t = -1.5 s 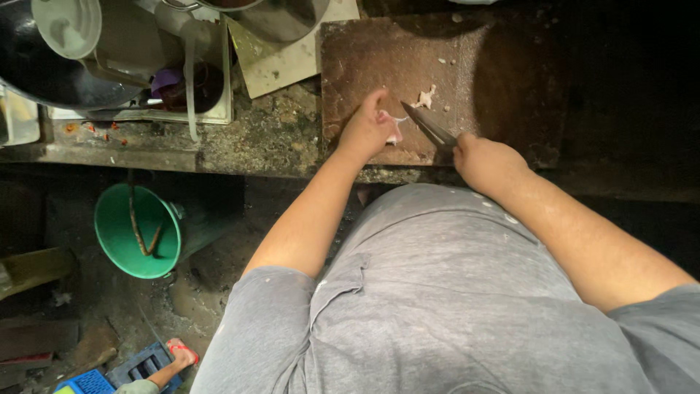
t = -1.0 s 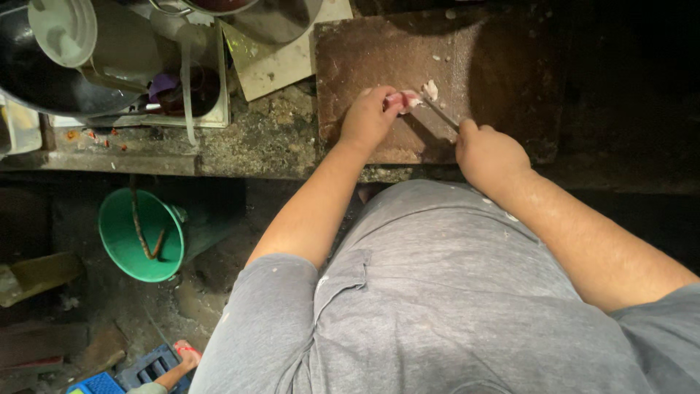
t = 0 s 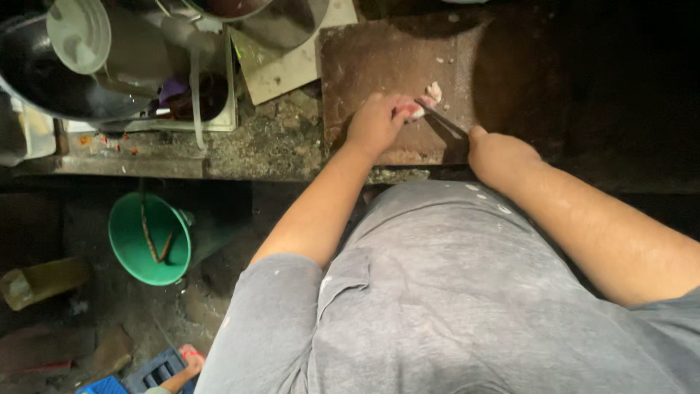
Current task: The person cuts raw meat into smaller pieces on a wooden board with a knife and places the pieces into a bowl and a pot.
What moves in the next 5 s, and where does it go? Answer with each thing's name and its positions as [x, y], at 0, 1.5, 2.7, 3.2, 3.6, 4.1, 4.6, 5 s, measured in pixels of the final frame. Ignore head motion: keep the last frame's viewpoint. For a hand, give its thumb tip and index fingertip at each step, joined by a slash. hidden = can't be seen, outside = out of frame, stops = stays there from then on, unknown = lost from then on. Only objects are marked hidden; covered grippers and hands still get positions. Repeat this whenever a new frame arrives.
blue-handled kitchen knife: [457, 128] [433, 120] [450, 117] [442, 120] [433, 114] [421, 106] [431, 124] [451, 128]
right hand: [479, 145]/[480, 144] [447, 140]/[454, 138] [461, 136]/[474, 136] [454, 140]/[463, 144] [449, 135]/[455, 136] [439, 128]/[444, 130] [453, 144]/[459, 143] [465, 145]/[476, 145]

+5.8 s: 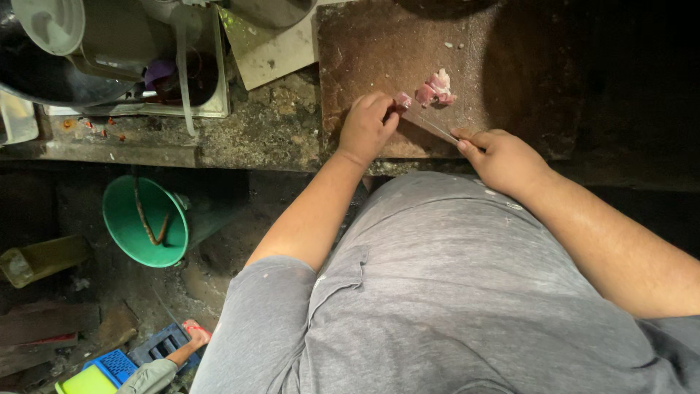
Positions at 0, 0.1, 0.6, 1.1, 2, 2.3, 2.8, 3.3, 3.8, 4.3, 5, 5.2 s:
blue-handled kitchen knife: [444, 135] [444, 133] [418, 108] [422, 107] [438, 133] [407, 106] [467, 138] [523, 147] [517, 156] [507, 152] [494, 138] [488, 135]
small red pieces of raw meat: [397, 106] [397, 105] [396, 103] [396, 101] [398, 105] [398, 102] [407, 97] [443, 88] [421, 68] outside hidden hidden
left hand: [396, 115]/[392, 103] [397, 115]/[393, 101] [398, 113]/[393, 102] [401, 111]/[396, 102] [395, 118]/[391, 109] [395, 117]/[389, 108] [376, 102]/[371, 87] [453, 102]/[454, 85] [439, 66]/[437, 58] outside [411, 130]/[415, 101] [412, 131]/[415, 103]
right hand: [460, 146]/[456, 132] [459, 144]/[456, 132] [428, 120]/[429, 116] [437, 121]/[441, 119] [450, 141]/[454, 137] [421, 121]/[426, 131] [481, 145]/[484, 145] [537, 161]/[536, 161] [532, 169]/[528, 163] [524, 168]/[521, 161] [509, 151]/[506, 135] [501, 151]/[499, 134]

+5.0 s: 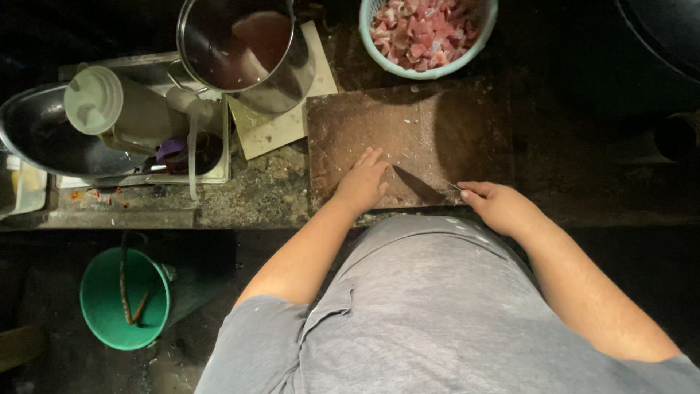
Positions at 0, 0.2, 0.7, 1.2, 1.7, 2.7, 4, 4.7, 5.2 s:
blue-handled kitchen knife: [451, 186] [447, 185] [431, 177] [446, 174] [423, 157] [433, 174] [439, 157] stops
large pale slab of raw meat: [253, 66] [253, 66] [253, 66] [253, 66] [253, 66] [257, 67] [371, 143] [391, 155] [391, 155]
left hand: [385, 187]/[386, 164] [386, 187]/[386, 165] [379, 188]/[386, 165] [386, 189]/[384, 171] [380, 161]/[381, 145] [277, 73]/[258, 58] [374, 141]/[360, 117] [393, 150]/[381, 142] [391, 153]/[384, 143]
right hand: [463, 194]/[460, 184] [457, 196]/[455, 185] [436, 194]/[439, 181] [461, 188]/[459, 173] [435, 175]/[434, 159] [442, 183]/[443, 169] [445, 171]/[452, 156] [616, 97]/[617, 95] [655, 95]/[660, 89]

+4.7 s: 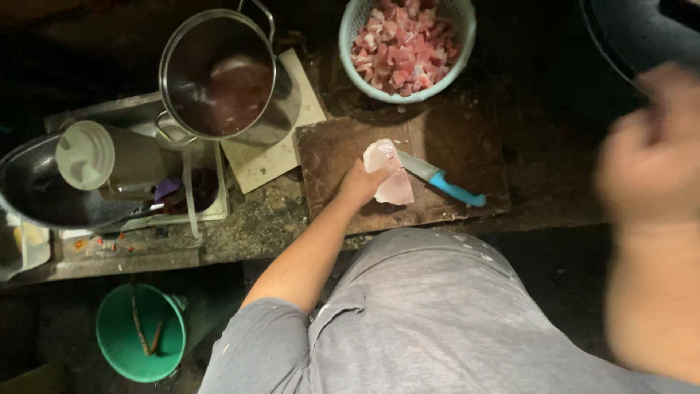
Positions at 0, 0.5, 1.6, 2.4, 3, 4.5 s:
blue-handled kitchen knife: [433, 176] [433, 176] [433, 176] [434, 175] [446, 171] [451, 180]
large pale slab of raw meat: [387, 172] [387, 172] [387, 174] [389, 171] [392, 168] [386, 143]
left hand: [389, 169]/[376, 161] [387, 172]/[379, 161] [387, 173]/[378, 164] [388, 171]/[381, 157] [413, 197]/[410, 162] [394, 144]/[392, 130]
right hand: [603, 125]/[604, 121] [642, 109]/[646, 102] [640, 116]/[651, 96] [446, 200]/[451, 183] [447, 187]/[455, 181] [454, 198]/[464, 197]

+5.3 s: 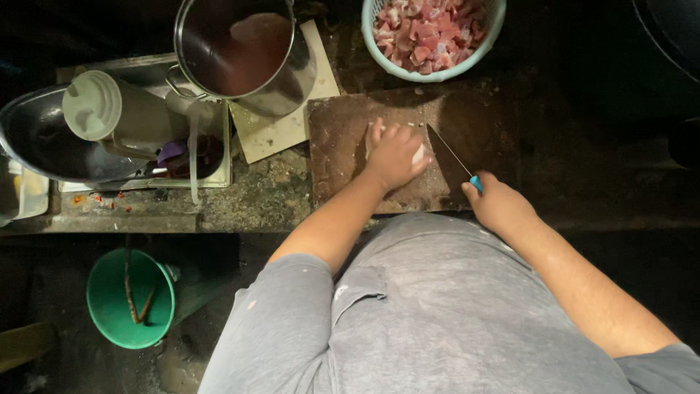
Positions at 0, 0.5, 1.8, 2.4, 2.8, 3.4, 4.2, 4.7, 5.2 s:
blue-handled kitchen knife: [468, 172] [467, 168] [430, 170] [431, 171] [425, 167] [428, 167] [423, 164] [421, 159] [423, 167]
left hand: [428, 162]/[421, 138] [408, 181]/[402, 148] [407, 176]/[406, 160] stops
right hand: [467, 185]/[481, 176] [467, 179]/[478, 178] [439, 175]/[456, 188] [437, 175]/[455, 193] [436, 172]/[451, 192] [438, 172]/[457, 190] [431, 168]/[445, 184] [428, 165]/[443, 180] [434, 171]/[450, 188]

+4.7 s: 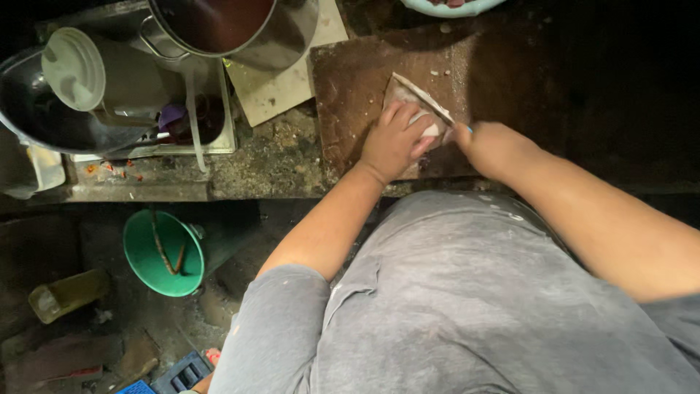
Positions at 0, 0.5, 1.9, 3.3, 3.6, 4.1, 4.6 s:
blue-handled kitchen knife: [445, 118] [448, 127] [497, 162] [436, 113] [424, 111] [447, 121] [491, 144]
large pale slab of raw meat: [417, 113] [417, 117] [416, 116] [418, 119] [414, 122] [415, 122] [394, 120]
left hand: [429, 142]/[430, 123] [430, 147]/[432, 125] [427, 144]/[424, 127] [422, 129]/[407, 101] [419, 133]/[406, 103] [423, 132]/[407, 100] [412, 146]/[408, 112]
right hand: [454, 129]/[471, 144] [461, 135]/[478, 153] [505, 170]/[526, 189] [444, 110]/[457, 130] [431, 109]/[441, 115] [462, 135]/[472, 138] [501, 154]/[522, 180]

